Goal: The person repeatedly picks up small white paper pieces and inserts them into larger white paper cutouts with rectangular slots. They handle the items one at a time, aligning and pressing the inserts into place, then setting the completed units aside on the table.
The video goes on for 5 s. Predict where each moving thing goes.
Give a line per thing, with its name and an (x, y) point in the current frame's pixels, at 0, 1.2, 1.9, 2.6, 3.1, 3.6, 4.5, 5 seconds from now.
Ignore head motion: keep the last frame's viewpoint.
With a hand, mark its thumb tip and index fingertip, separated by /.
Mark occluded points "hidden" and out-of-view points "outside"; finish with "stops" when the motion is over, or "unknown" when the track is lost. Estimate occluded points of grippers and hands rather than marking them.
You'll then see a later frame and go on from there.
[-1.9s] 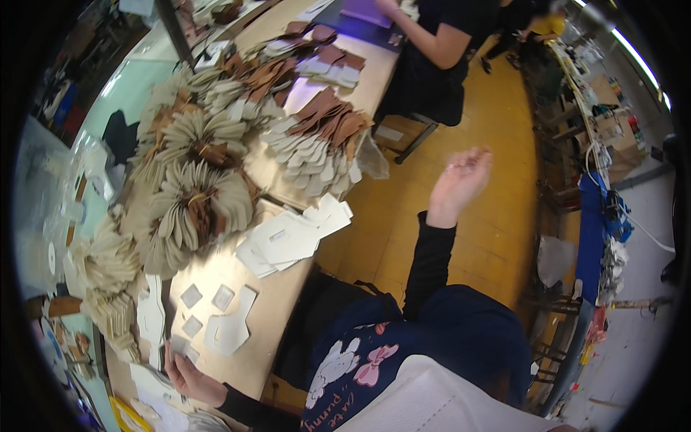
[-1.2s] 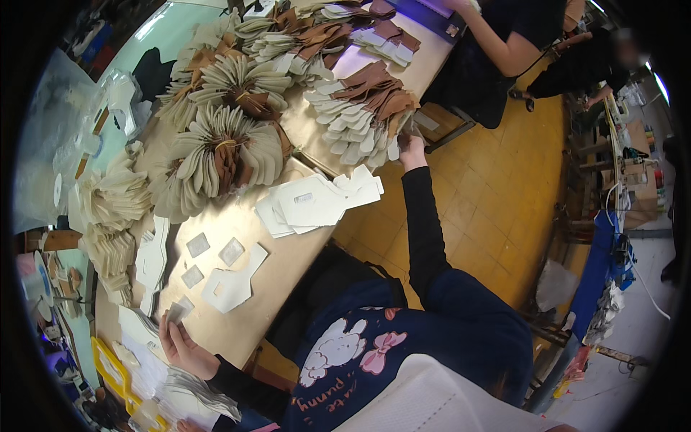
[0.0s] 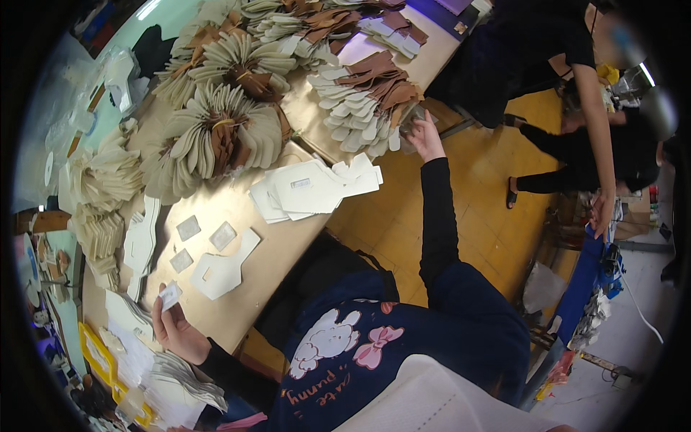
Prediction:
white slotted cutout: (219, 273) (221, 272) (295, 173) (299, 165) (265, 271) (258, 270) stops
small white printed label: (170, 295) (241, 288) (254, 256) (251, 259) (244, 265) stops
left hand: (163, 310)/(159, 297) (234, 298)/(229, 290) (255, 260)/(232, 232) (286, 267)/(253, 253) (239, 276)/(230, 272) (247, 280)/(241, 280) stops
right hand: (414, 125)/(427, 112) (244, 262)/(227, 245) (312, 191)/(307, 183) (318, 179)/(328, 142) (280, 251)/(263, 229) (265, 256)/(255, 245) (269, 257)/(261, 249) (268, 257)/(261, 248)

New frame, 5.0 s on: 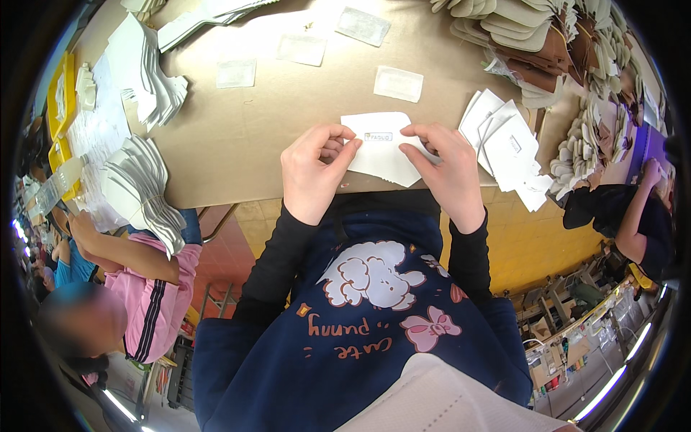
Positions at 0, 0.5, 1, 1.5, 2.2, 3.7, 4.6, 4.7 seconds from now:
left hand: (354, 143)/(347, 137) (354, 141)/(347, 137) (354, 141)/(350, 131) (354, 143)/(351, 129) (360, 146)/(351, 127) (352, 131)/(327, 110) (357, 139)/(335, 107) (357, 141)/(337, 108)
right hand: (405, 149)/(409, 134) (404, 148)/(406, 132) (404, 146)/(401, 130) (402, 148)/(400, 128) (395, 149)/(389, 127) (393, 145)/(386, 135) (392, 145)/(399, 110) (392, 145)/(399, 109)

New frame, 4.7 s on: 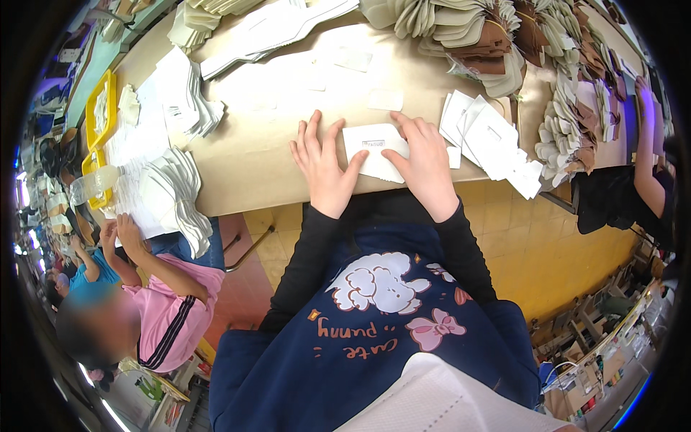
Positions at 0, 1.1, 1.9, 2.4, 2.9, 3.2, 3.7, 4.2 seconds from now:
white slotted cutout: (376, 152) (425, 177) (429, 178) (426, 175) (491, 132) stops
small white printed label: (374, 143) (425, 165) (428, 167) (423, 163) (498, 127) stops
white slotted cutout: hidden hidden hidden hidden (274, 21) (274, 21) (283, 25) (310, 122)
left hand: (362, 152)/(342, 123) (406, 168)/(375, 106) (413, 170)/(374, 101) (410, 168)/(371, 107) (334, 114)/(321, 90) (292, 68)/(279, 50) (263, 45)/(249, 44) (271, 138)/(253, 146)
right hand: (390, 151)/(392, 119) (444, 183)/(455, 135) (447, 183)/(458, 137) (444, 176)/(452, 133) (522, 147)/(534, 127) (412, 121)/(417, 94) (392, 112)/(396, 88) (356, 133)/(359, 107)

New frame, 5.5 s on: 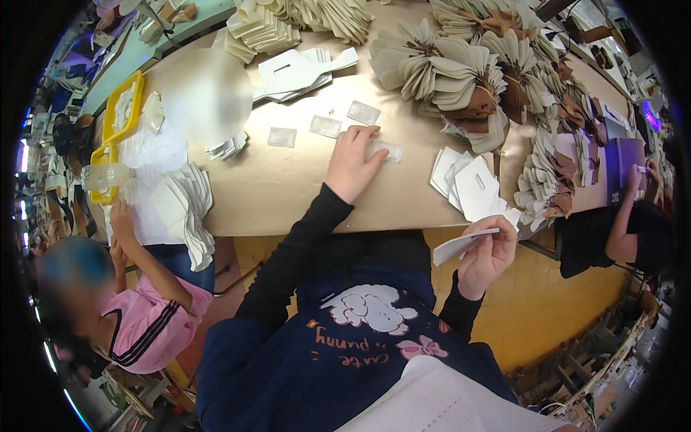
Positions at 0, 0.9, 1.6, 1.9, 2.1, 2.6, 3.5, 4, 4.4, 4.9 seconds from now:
white slotted cutout: (462, 245) (481, 192) (508, 244) (478, 224) (485, 215) (476, 189) (438, 189) (422, 189) (381, 195) (377, 195)
small white printed label: (384, 151) hidden (377, 187) stops
left hand: (378, 146)/(373, 129) (401, 177)/(400, 163) (365, 191)/(360, 175) (365, 193)/(361, 182) (366, 191)/(362, 180) (366, 196)/(367, 188) (365, 215)/(372, 191) (357, 203)/(357, 181) (363, 195)/(353, 179) (356, 194)/(355, 191)
right hand: (482, 234)/(495, 219) (501, 182)/(510, 164) (510, 226)/(511, 194) (480, 209)/(484, 184) (484, 204)/(486, 179) (474, 195)/(475, 178) (457, 188)/(462, 176) (443, 191)/(445, 173) (401, 194)/(400, 181) (400, 198)/(397, 189)

